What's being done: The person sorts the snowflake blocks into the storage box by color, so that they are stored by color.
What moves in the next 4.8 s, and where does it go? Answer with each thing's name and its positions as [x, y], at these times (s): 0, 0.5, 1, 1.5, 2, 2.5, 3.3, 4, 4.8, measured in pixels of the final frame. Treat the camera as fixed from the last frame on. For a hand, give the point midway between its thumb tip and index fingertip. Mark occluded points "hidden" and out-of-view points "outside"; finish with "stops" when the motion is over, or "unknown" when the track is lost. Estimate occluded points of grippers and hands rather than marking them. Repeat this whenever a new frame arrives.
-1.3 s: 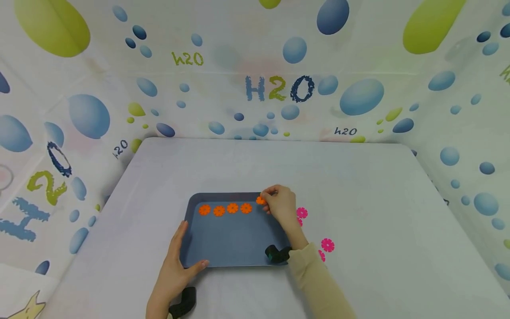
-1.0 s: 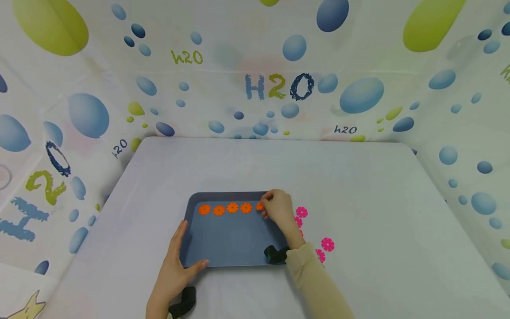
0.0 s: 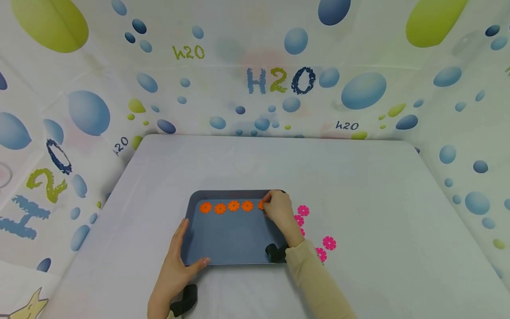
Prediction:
pink snowflake block: [304, 210] [304, 210] [304, 210] [304, 210] [304, 210] [304, 210] [306, 205] [306, 203] [298, 186]
right hand: [258, 204] [258, 203] [260, 187] [289, 171] [302, 183] [299, 197] [300, 204] [301, 202] [293, 184]

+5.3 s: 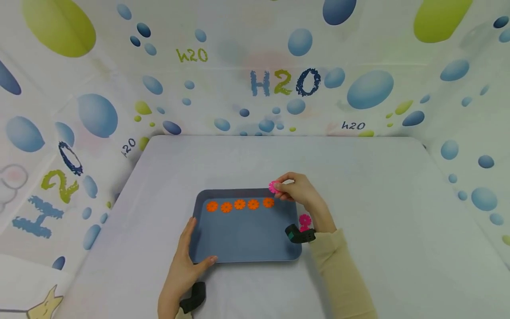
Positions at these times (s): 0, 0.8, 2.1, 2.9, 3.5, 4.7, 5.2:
pink snowflake block: [274, 187] [249, 199] [211, 216] [207, 223] stops
right hand: [269, 185] [243, 196] [208, 214] [211, 216] [224, 194] [294, 199] [297, 212]

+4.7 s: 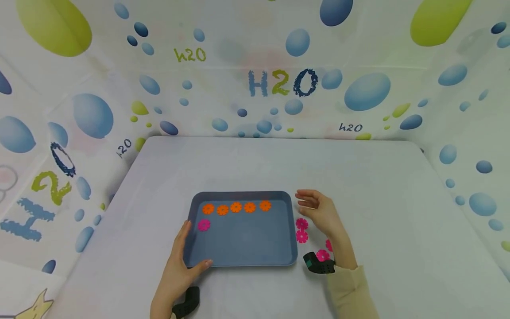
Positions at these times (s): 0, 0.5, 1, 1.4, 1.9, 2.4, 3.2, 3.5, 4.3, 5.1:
pink snowflake block: [302, 224] [302, 224] [302, 224] [301, 224] [305, 223] [307, 225] [303, 203] [296, 200] [260, 194] [222, 210]
right hand: [292, 200] [295, 213] [296, 217] [295, 221] [297, 224] [300, 224] [297, 200] [290, 196] [255, 193] [217, 208]

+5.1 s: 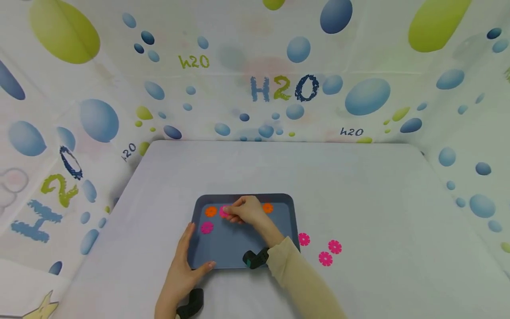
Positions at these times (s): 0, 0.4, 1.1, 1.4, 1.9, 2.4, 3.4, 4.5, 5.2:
pink snowflake block: [226, 212] [224, 225] stops
pink snowflake block: [304, 239] [304, 239] [304, 239] [304, 239] [304, 239] [304, 239] [306, 238] [310, 218] [293, 203]
right hand: [220, 210] [219, 222] [221, 221] [227, 215] [292, 201] [296, 226] [297, 240] [304, 215] [288, 199]

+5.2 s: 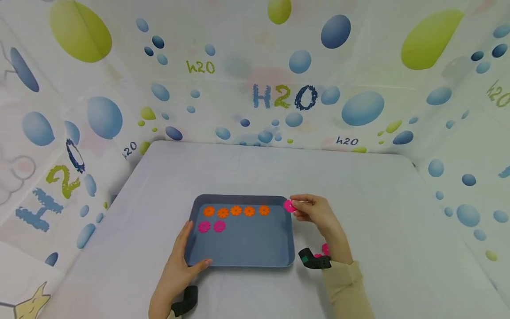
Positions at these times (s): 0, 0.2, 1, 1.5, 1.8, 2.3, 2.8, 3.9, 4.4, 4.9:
pink snowflake block: [290, 206] [281, 203] [243, 209] [236, 224] [235, 225] stops
pink snowflake block: [326, 249] [326, 249] [326, 249] [326, 249] [326, 249] [326, 249] [326, 249] [326, 249] [334, 246] [336, 248]
right hand: [286, 201] [278, 199] [240, 205] [234, 220] [234, 220] [238, 217] [273, 196] [315, 233] [326, 245] [329, 248]

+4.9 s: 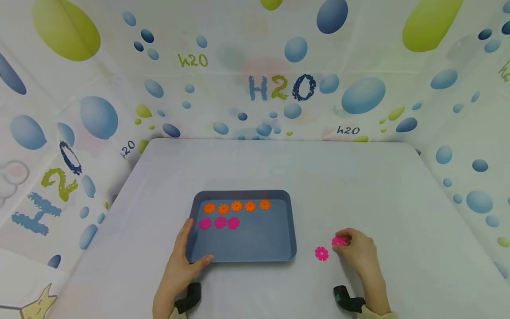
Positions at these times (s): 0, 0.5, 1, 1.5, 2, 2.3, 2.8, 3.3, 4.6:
pink snowflake block: [338, 241] [335, 245] [316, 221] [299, 206] [285, 202] [274, 199] [256, 203] [251, 218] [249, 223]
right hand: [330, 242] [331, 243] [313, 219] [297, 202] [281, 199] [270, 196] [252, 199] [247, 213] [259, 209]

